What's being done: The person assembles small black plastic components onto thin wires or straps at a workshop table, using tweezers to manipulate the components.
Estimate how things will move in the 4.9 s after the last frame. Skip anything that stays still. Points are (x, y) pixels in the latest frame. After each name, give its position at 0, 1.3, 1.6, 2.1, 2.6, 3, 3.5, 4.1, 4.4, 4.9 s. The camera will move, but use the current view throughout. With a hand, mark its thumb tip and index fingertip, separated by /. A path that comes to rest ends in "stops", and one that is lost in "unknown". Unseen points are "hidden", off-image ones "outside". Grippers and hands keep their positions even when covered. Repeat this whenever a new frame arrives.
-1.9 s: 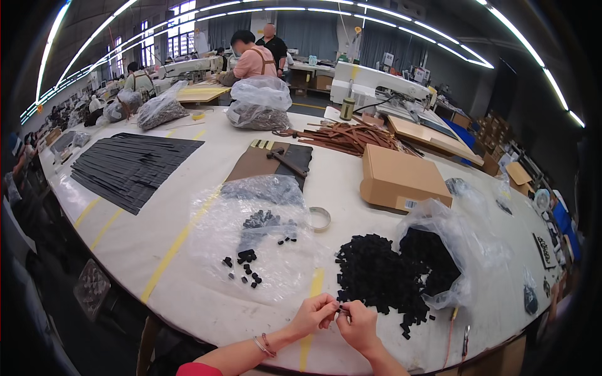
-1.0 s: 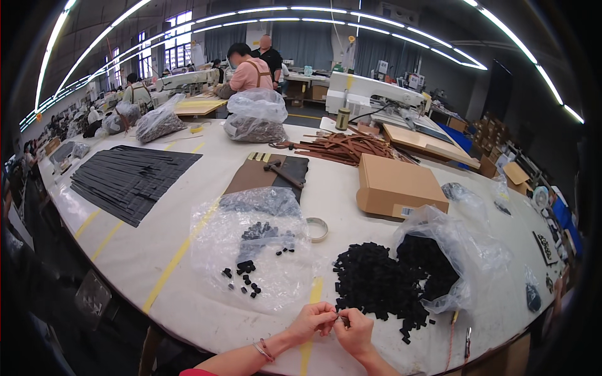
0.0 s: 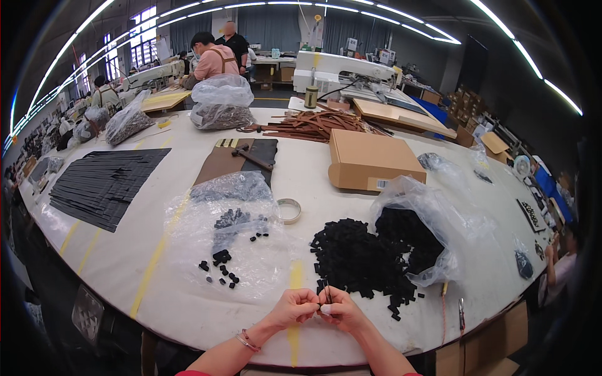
small metal snips (tweezers): (327, 293) (326, 299) (326, 292) (337, 292) (332, 304) (327, 305) (324, 296) (317, 301) stops
small black loop component: (320, 307) (320, 299) (322, 302) (323, 306) (326, 308) (318, 305) (309, 299) stops
left hand: (317, 305)/(317, 305) (317, 300)/(316, 299) (319, 301)/(319, 302) (321, 308)/(319, 306) (322, 313)/(321, 309) (315, 304)/(319, 300) (307, 298)/(311, 297) stops

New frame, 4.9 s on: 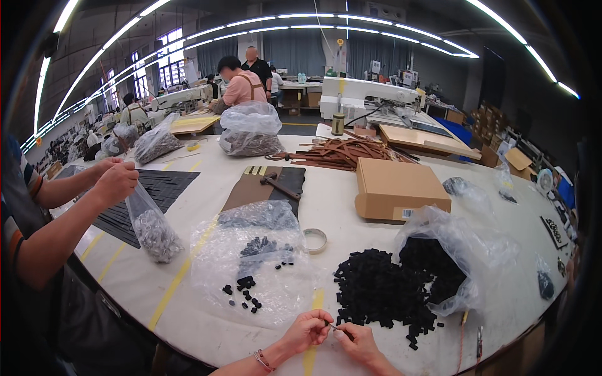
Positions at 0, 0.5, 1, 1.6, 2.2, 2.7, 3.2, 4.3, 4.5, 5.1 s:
small metal snips (tweezers): (337, 329) (338, 334) (380, 304) (340, 329) (338, 336) (340, 328) (343, 324) (356, 318) (354, 325) (361, 323)
left hand: (323, 325)/(330, 321) (324, 330)/(330, 331) (320, 321)/(326, 317) (327, 325)/(333, 323) (327, 332)/(333, 332) (333, 328)/(335, 325) (332, 321)/(333, 327) (308, 299)/(318, 301) (325, 313)/(329, 313) (333, 322)/(338, 320)
right hand: (338, 332)/(337, 330) (337, 339)/(332, 337) (378, 306)/(369, 304) (341, 333)/(335, 329) (340, 339)/(336, 336) (341, 333)/(343, 330) (344, 325)/(347, 321) (354, 321)/(364, 307) (352, 328)/(358, 319) (361, 325)/(364, 321)

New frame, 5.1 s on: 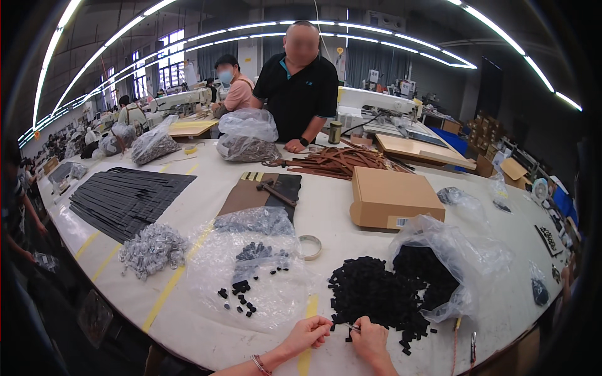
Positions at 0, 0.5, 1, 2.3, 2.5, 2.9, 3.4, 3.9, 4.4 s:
small metal snips (tweezers): (355, 329) (352, 332) (356, 330) (344, 330) (351, 324) (357, 315) (342, 329) (343, 325) (346, 325)
small black loop component: hidden (341, 332) (335, 330) (333, 327) (333, 330) (326, 319) (331, 326) (332, 331) (325, 341)
left hand: (327, 327)/(331, 326) (338, 337)/(344, 330) (330, 329)/(335, 328) (327, 326)/(333, 326) (330, 333)/(334, 328) (320, 320)/(326, 322) (325, 327)/(330, 331) (327, 326)/(334, 324) (328, 331)/(328, 332)
right hand: (354, 331)/(358, 327) (342, 331)/(343, 331) (346, 331)/(351, 325) (333, 328)/(335, 321) (338, 328)/(339, 325) (343, 322)/(343, 317) (335, 330)/(333, 327) (335, 335)/(336, 333) (335, 335)/(332, 333)

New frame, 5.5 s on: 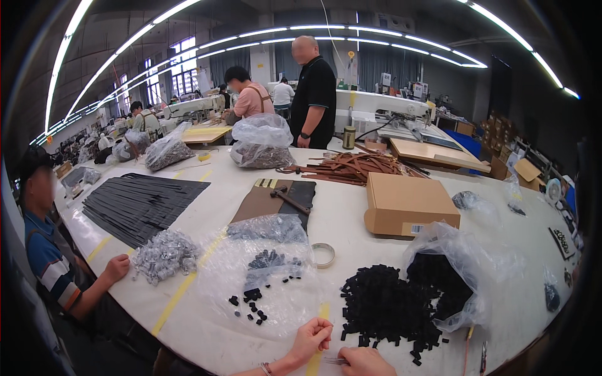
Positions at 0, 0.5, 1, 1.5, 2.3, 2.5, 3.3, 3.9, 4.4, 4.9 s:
small metal snips (tweezers): (335, 361) (364, 332) (362, 333) (359, 337) hidden hidden (361, 344) (362, 339) (360, 342) (360, 345)
left hand: (329, 328)/(330, 328) (352, 344)/(354, 342) (347, 335)/(351, 333) (348, 337)/(354, 338) (345, 333)/(349, 334) (348, 339)/(351, 342) (342, 339)/(345, 344) (342, 339)/(343, 346) (344, 345)/(342, 346) (343, 344)/(341, 343)
right hand: (344, 362)/(348, 360) (356, 336)/(354, 332) (354, 338)/(355, 340) (355, 343)/(354, 344) (352, 340)/(350, 337) (354, 341)/(352, 339) (348, 344)/(347, 338) (351, 342)/(350, 339) stops

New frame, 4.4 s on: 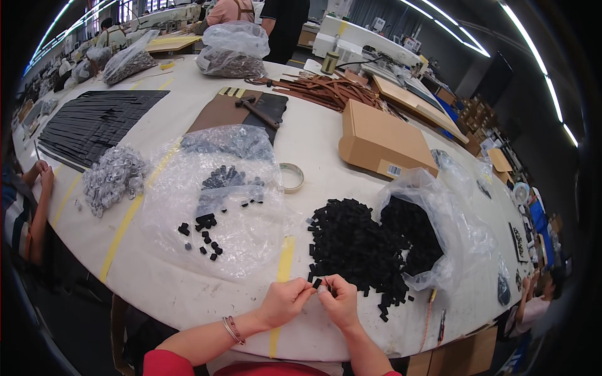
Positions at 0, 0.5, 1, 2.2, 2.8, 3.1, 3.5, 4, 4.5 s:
small metal snips (tweezers): (329, 288) (330, 291) (322, 296) (326, 287) (321, 290) (316, 292) (310, 292) stops
small black loop component: (317, 283) (318, 283) (315, 288) (315, 301) (311, 293) (310, 295) (305, 290) (301, 289) (299, 291)
left hand: (312, 290)/(310, 291) (311, 289)/(309, 287) (311, 284)/(310, 289) (311, 300)/(312, 300) (309, 295)/(308, 291) (308, 297)/(309, 290) (302, 293)/(305, 286) (301, 292)/(301, 287) (297, 293)/(300, 287)
right hand: (320, 287)/(322, 286) (320, 289)/(323, 286) (317, 293)/(320, 288) (317, 295)/(319, 294) (313, 292)/(320, 291) (311, 295)/(315, 291) (310, 293)/(313, 288) (308, 295)/(311, 288) (306, 297)/(308, 289)

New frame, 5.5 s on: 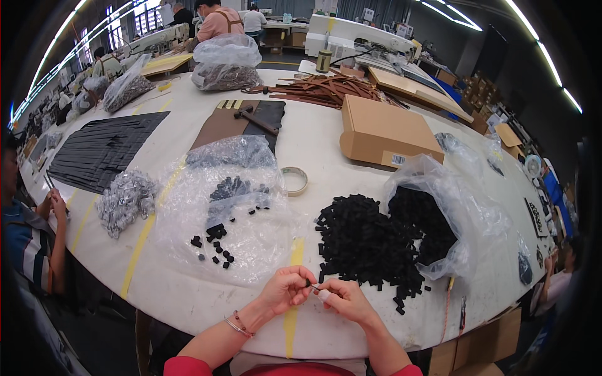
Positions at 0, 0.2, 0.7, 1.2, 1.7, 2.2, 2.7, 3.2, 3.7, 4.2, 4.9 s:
small metal snips (tweezers): (318, 289) (316, 293) (323, 282) (326, 282) (324, 277) (321, 273) (335, 271) (332, 277) (331, 274) (327, 286) (334, 267)
small black loop component: (308, 283) (308, 289) (315, 277) (318, 276) (255, 231) (253, 213) stops
small black loop component: hidden hidden hidden hidden hidden (324, 262) (319, 281) (322, 283) (323, 276) (321, 279) (322, 281)
left hand: (303, 283)/(310, 280) (303, 289)/(311, 286) (314, 278)/(315, 278) (310, 274)/(316, 280) (259, 238)/(268, 251) (293, 256)/(298, 260) (313, 274)/(319, 274) (318, 277)/(323, 278) (320, 281)/(316, 280) (318, 277)/(319, 280) (318, 283)/(318, 284)
right hand: (321, 293)/(317, 293) (321, 296)/(314, 296) (326, 283)/(326, 281) (326, 285)/(328, 282) (324, 280)/(332, 275) (323, 276)/(330, 271) (325, 283)/(324, 283) (327, 283)/(330, 282) (327, 281)/(330, 281) (322, 283)/(327, 281) (324, 281)/(321, 275)

